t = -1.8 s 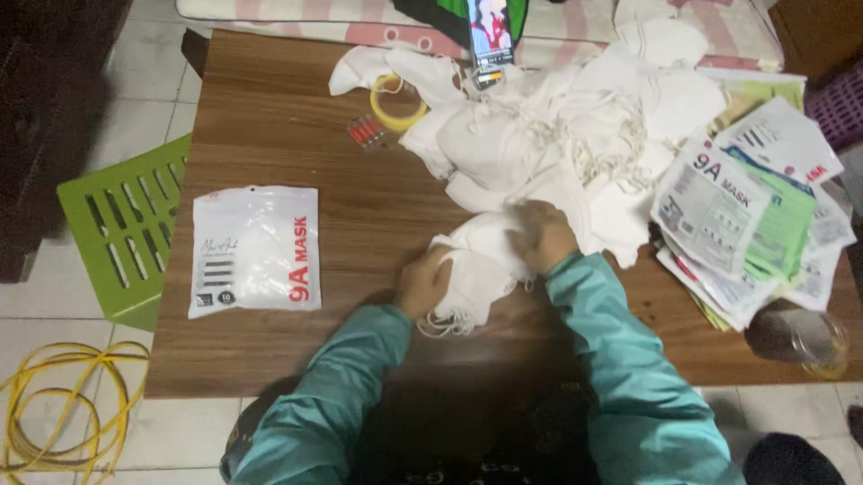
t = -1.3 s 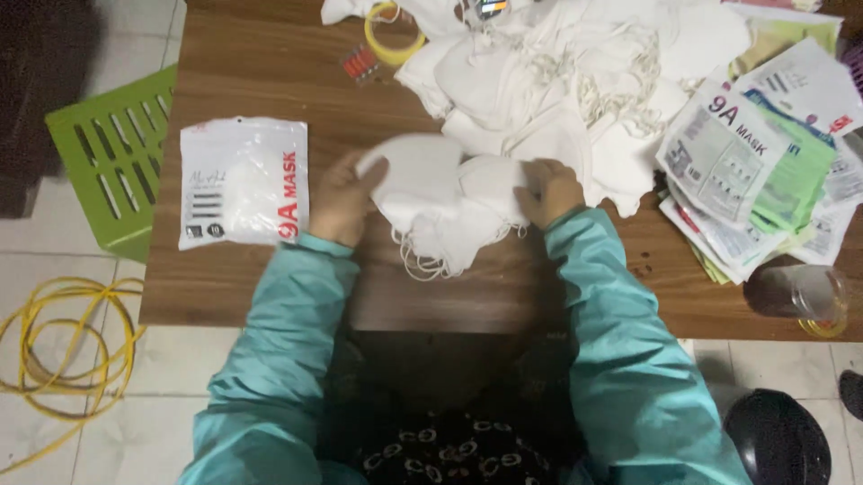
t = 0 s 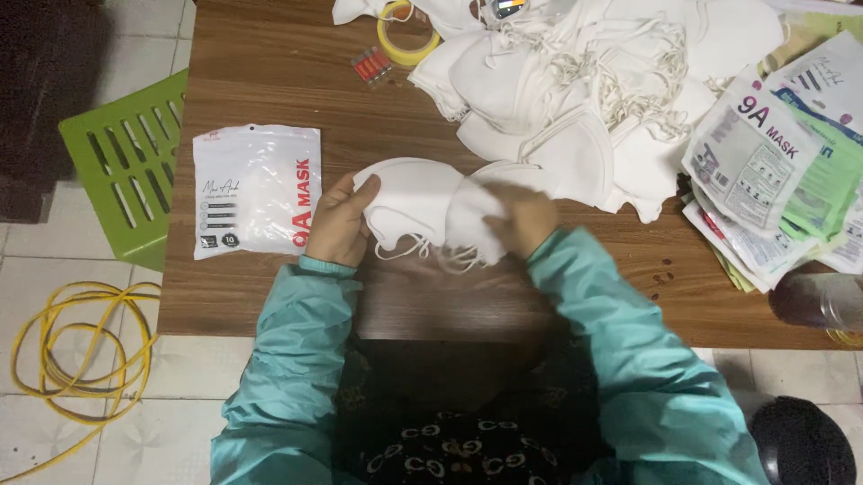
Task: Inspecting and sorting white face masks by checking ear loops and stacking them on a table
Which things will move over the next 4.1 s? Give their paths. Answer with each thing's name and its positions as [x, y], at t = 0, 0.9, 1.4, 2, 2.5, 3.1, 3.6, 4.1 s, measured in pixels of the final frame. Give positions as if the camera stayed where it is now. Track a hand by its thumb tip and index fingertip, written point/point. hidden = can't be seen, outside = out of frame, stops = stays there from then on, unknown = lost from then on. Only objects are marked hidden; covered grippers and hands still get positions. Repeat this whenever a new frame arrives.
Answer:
stack of white face masks: [407, 199] [445, 218] [444, 220] [448, 225] [441, 219] stops
bunch of white face masks: [488, 213] [501, 174] stops
left hand: [377, 177]/[380, 171] [426, 189]/[427, 186] [424, 190]/[427, 190] [430, 196]/[431, 193] [417, 196]/[422, 189] stops
right hand: [486, 217]/[485, 183] [546, 184]/[546, 163] [544, 191]/[549, 156] [537, 193]/[545, 169] [553, 164]/[559, 152] [547, 178]/[552, 154] [557, 173]/[562, 163] [583, 147]/[587, 142]

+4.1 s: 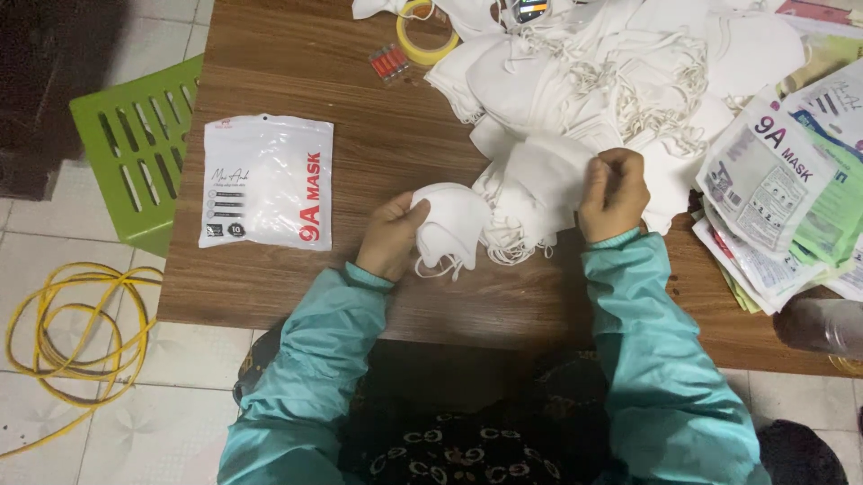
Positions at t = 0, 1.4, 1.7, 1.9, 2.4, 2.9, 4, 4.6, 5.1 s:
stack of white face masks: [450, 224] [464, 231] [409, 181] [396, 179] [406, 185] [403, 188] [426, 217] [457, 230] [459, 232]
white face mask: [550, 172] [472, 231] [477, 220] [475, 222] [471, 225] [467, 216] [476, 221] [460, 233] hidden
left hand: [430, 201]/[437, 193] [439, 203]/[450, 191] [385, 177]/[388, 160] [354, 168]/[361, 153] [362, 170]/[367, 157] [359, 170]/[367, 157] [418, 190]/[427, 179] [430, 207]/[434, 188] [427, 216]/[448, 212]
right hand: [599, 161]/[602, 156] [500, 203]/[502, 201] [502, 197]/[509, 188] [486, 214]/[501, 180] [484, 213]/[483, 212] [468, 242]/[458, 218] [498, 204]/[491, 201] [492, 206]/[492, 195] [534, 205]/[555, 178]

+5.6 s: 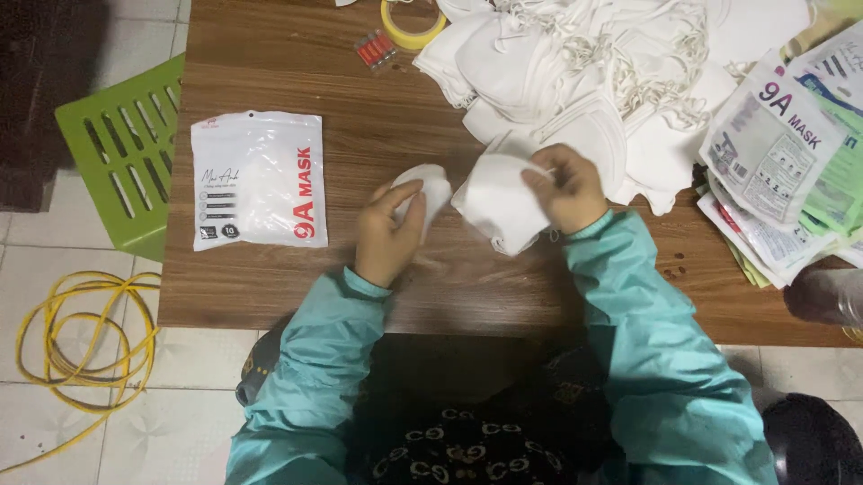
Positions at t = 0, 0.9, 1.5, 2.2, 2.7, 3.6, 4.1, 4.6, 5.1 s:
stack of white face masks: [423, 197] [443, 225] [444, 223] [441, 231] [442, 225] [424, 216] [446, 224] [441, 223] [426, 215]
white face mask: [503, 199] [447, 227] hidden hidden hidden hidden hidden hidden hidden
white face mask: hidden hidden [520, 174] [457, 233] [444, 231] hidden hidden hidden hidden
white face mask: hidden hidden hidden hidden hidden [493, 191] [453, 227] hidden hidden
right hand: [524, 168]/[531, 159] [534, 190]/[548, 157] [532, 188]/[540, 170] [468, 231]/[469, 202] [485, 194]/[497, 171] [512, 176]/[518, 165] [495, 183]/[499, 177] [521, 192]/[537, 158] [545, 157]/[548, 152]

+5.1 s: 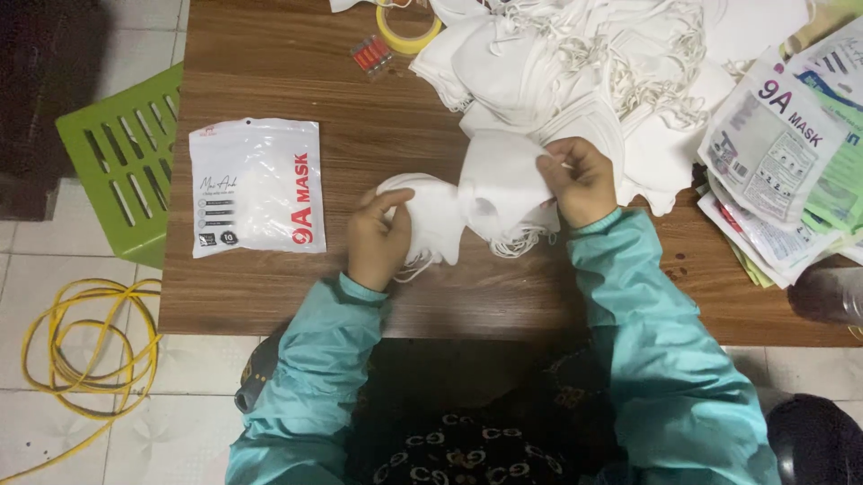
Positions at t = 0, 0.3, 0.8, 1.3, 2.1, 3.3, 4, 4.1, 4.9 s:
stack of white face masks: [423, 218] [421, 223] [434, 233] [432, 232] [458, 238] [465, 237] [462, 236] [462, 234] [474, 246]
bunch of white face masks: [515, 222] [515, 222] [498, 200] [495, 232] [546, 163] [547, 151] stops
white face mask: [504, 178] [469, 224] [441, 235] hidden hidden hidden hidden hidden hidden
white face mask: hidden hidden hidden hidden hidden hidden [555, 167] [543, 184] [482, 246]
left hand: [402, 207]/[412, 196] [425, 202]/[423, 197] [417, 207]/[425, 202] [411, 204]/[420, 199] [431, 210]/[435, 209] [438, 208]/[444, 210] [439, 207]/[445, 208] [438, 206]/[444, 207] [454, 218]/[457, 219]
right hand: [542, 158]/[545, 153] [497, 194]/[500, 185] [504, 210]/[506, 165] [486, 238]/[498, 191] [575, 172]/[594, 135] [576, 166]/[584, 154] [573, 165]/[584, 154] [557, 174]/[565, 157] [520, 191]/[527, 167]

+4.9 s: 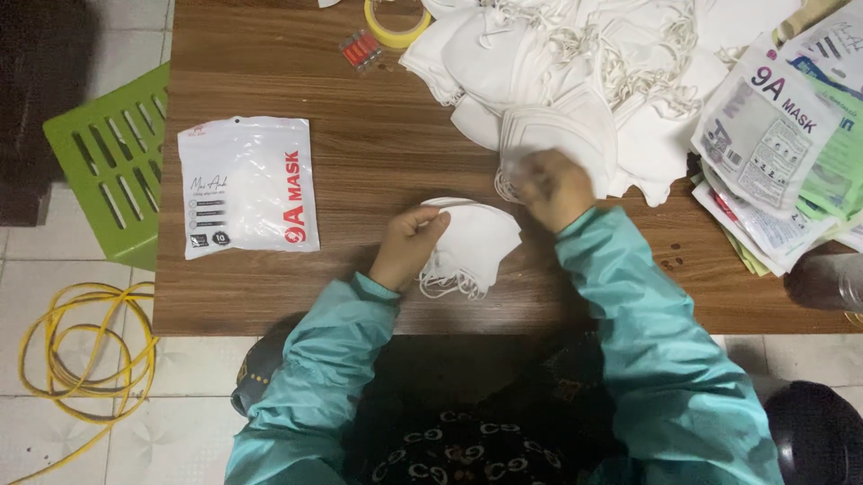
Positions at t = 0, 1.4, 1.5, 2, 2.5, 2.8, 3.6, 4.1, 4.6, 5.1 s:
stack of white face masks: [469, 242] [446, 232] [438, 232] [462, 231] [435, 224] [466, 237] [456, 228] stops
white face mask: hidden [506, 198] [498, 209] [471, 227] [500, 212] [473, 234] [460, 227] hidden hidden hidden
left hand: [448, 214]/[451, 215] [417, 196]/[425, 191] [415, 195]/[425, 190] [425, 194]/[435, 188] [414, 192]/[424, 187] [440, 209]/[444, 201] [427, 204]/[433, 195] stops
right hand: [515, 186]/[521, 162] [526, 169]/[531, 163] [516, 178]/[520, 170] [489, 195]/[491, 188] [505, 178]/[513, 172] [482, 200]/[490, 193] [663, 257]/[672, 238] [670, 243]/[688, 234] [665, 249]/[668, 241] [694, 263]/[700, 260]

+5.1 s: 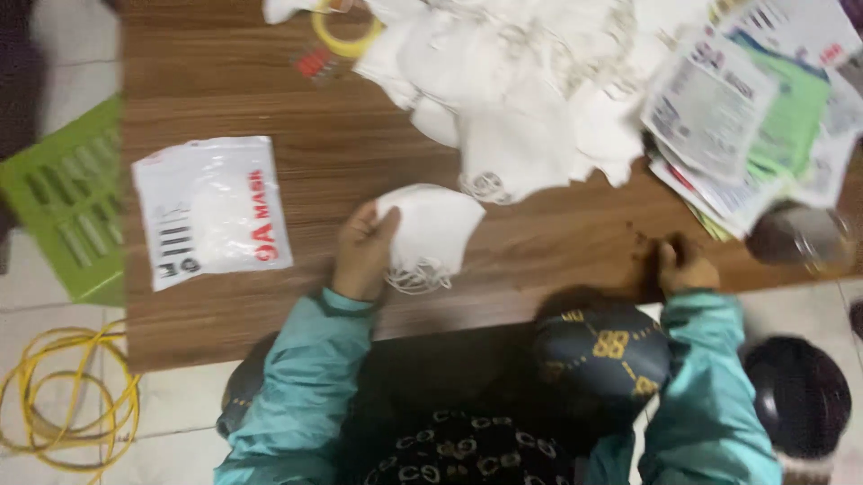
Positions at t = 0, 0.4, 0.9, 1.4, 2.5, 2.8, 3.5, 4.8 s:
white face mask: hidden hidden hidden hidden [508, 160] [508, 160] [510, 153] [441, 230]
right hand: [662, 245]/[668, 242] [651, 246]/[666, 231] [629, 244]/[636, 234] [584, 249]/[593, 245] [524, 167]/[534, 126] [531, 155]/[539, 143] [550, 131]/[556, 129] [466, 196]/[469, 193]

